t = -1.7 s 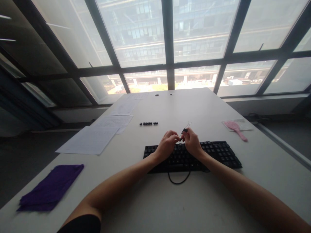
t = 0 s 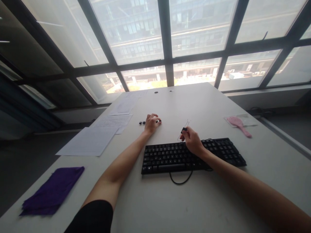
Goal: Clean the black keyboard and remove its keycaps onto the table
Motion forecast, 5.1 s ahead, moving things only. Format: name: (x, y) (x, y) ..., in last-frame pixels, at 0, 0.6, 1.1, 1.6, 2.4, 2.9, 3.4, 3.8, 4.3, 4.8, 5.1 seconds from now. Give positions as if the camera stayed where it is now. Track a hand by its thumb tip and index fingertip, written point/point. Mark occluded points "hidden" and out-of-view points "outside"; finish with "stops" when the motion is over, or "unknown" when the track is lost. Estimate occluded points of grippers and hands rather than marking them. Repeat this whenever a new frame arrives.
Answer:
wire keycap puller: (184, 130) (184, 130) (184, 130) (185, 130) (181, 138) (184, 134) (185, 133) (188, 129) stops
black keycap: hidden hidden hidden hidden hidden hidden (181, 140) (183, 139) (163, 127) (162, 122) (162, 122)
left hand: (160, 122)/(161, 121) (159, 122)/(160, 121) (157, 123)/(157, 118) (175, 132)/(181, 131) (181, 145)/(183, 145) (183, 142)/(185, 142) (182, 141)/(183, 136) (182, 142)/(186, 138) (164, 127)/(164, 126) (162, 123)/(162, 121) (162, 122)/(162, 120)
right hand: (183, 131)/(183, 135) (182, 132)/(183, 136) (183, 131)/(183, 136) (184, 131)/(184, 136) (182, 138)/(183, 143) (184, 134)/(185, 139) (185, 135)/(183, 138) (186, 130)/(186, 133) stops

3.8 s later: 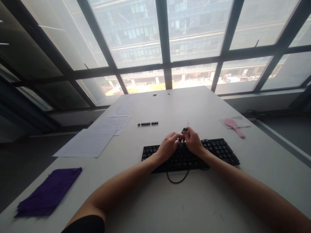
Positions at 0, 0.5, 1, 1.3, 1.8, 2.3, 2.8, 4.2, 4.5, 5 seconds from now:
black keyboard: (190, 155) (190, 155) (190, 155) (190, 155) (190, 155) (190, 155) (180, 158) stops
wire keycap puller: (185, 130) (186, 129) (186, 130) (185, 130) (185, 130) (187, 129) (178, 130) (181, 133) stops
black keycap: (180, 139) (161, 129) (160, 124) stops
left hand: (179, 142)/(183, 139) (162, 129)/(162, 127) (161, 124)/(160, 123) (160, 124)/(160, 122) (159, 124)/(160, 121) (174, 132)/(176, 135) (169, 141)/(171, 144) (177, 144)/(179, 143) (176, 144)/(178, 140) (177, 144)/(180, 142)
right hand: (183, 131)/(183, 134) (184, 130)/(185, 134) (184, 130)/(184, 134) (184, 131)/(184, 135) (184, 131)/(184, 135) (186, 129)/(185, 133) (176, 129)/(176, 134) (179, 135)/(179, 140) (180, 134)/(180, 138) (179, 134)/(180, 137)

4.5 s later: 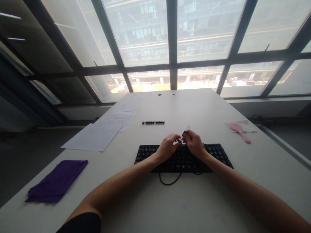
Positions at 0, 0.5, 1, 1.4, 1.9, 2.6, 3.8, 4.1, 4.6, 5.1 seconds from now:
black keycap: (180, 142) (181, 142) (165, 126) (166, 124) (166, 122) stops
left hand: (180, 144)/(181, 140) (181, 144)/(184, 142) (166, 126)/(167, 125) (166, 125)/(167, 124) (165, 123)/(165, 120) (164, 123)/(165, 119) (166, 123)/(166, 121) (166, 123)/(167, 120) (166, 123)/(166, 121) (167, 119)/(168, 117)

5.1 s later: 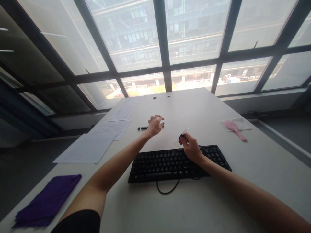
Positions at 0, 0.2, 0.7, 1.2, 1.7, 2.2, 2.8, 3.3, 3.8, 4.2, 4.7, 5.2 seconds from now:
wire keycap puller: (182, 136) (185, 135) (180, 142) (181, 143) (186, 138) (185, 137) (187, 136) (187, 136) (186, 137) (189, 134) (185, 138) (185, 138)
black keycap: hidden hidden hidden hidden (182, 148) (182, 147) (166, 130) (165, 126) stops
left hand: (163, 123)/(164, 120) (172, 137)/(176, 134) (175, 149)/(181, 149) (181, 150)/(181, 150) (182, 146)/(184, 145) (181, 148)/(183, 143) (167, 131)/(167, 130) (166, 127)/(166, 127) (165, 126)/(165, 125) (169, 130)/(171, 128) (178, 144)/(185, 145) (180, 146)/(185, 148)
right hand: (180, 137)/(180, 140) (183, 135)/(183, 139) (180, 142)/(181, 147) (182, 144)/(183, 149) (185, 139)/(185, 143) (185, 139)/(184, 142) (185, 138)/(186, 141) (185, 139)/(185, 141) (184, 139)/(185, 143) (188, 135)/(188, 139) (185, 139)/(185, 144) (185, 140)/(187, 144)

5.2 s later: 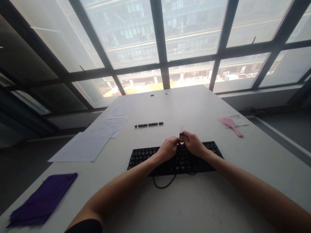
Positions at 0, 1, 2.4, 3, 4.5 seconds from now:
wire keycap puller: (181, 135) (183, 136) (187, 132) stops
black keycap: hidden hidden (183, 142) (167, 133) (165, 123)
left hand: (177, 143)/(182, 145) (182, 146)/(183, 145) (183, 144)/(186, 141) (169, 134)/(169, 132) (164, 123)/(165, 119)
right hand: (181, 137)/(183, 141) (183, 137)/(184, 142) (186, 133)/(186, 136) stops

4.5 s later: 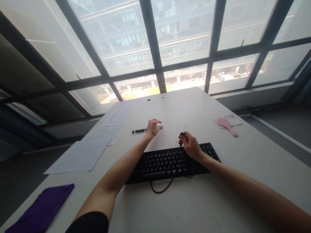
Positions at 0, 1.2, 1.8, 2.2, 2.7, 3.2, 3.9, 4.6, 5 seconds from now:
wire keycap puller: (182, 135) (180, 141) (184, 134) (186, 132) (186, 133) (184, 133) (185, 133) (185, 136) (185, 142)
black keycap: hidden hidden (179, 144) (181, 144) (165, 136) (165, 126) stops
left hand: (161, 127)/(162, 123) (181, 150)/(182, 149) (180, 146)/(181, 137) (182, 145)/(183, 143) (164, 136)/(167, 136) (164, 127)/(165, 126) (163, 127)/(164, 125) (181, 142)/(186, 145) (183, 147)/(186, 148)
right hand: (181, 135)/(181, 139) (182, 142)/(182, 146) (184, 136)/(184, 139) (185, 133)/(185, 136) (184, 134)/(184, 136) (183, 135)/(184, 139) (184, 134)/(184, 137) (186, 137)/(187, 141) (186, 144)/(187, 148)

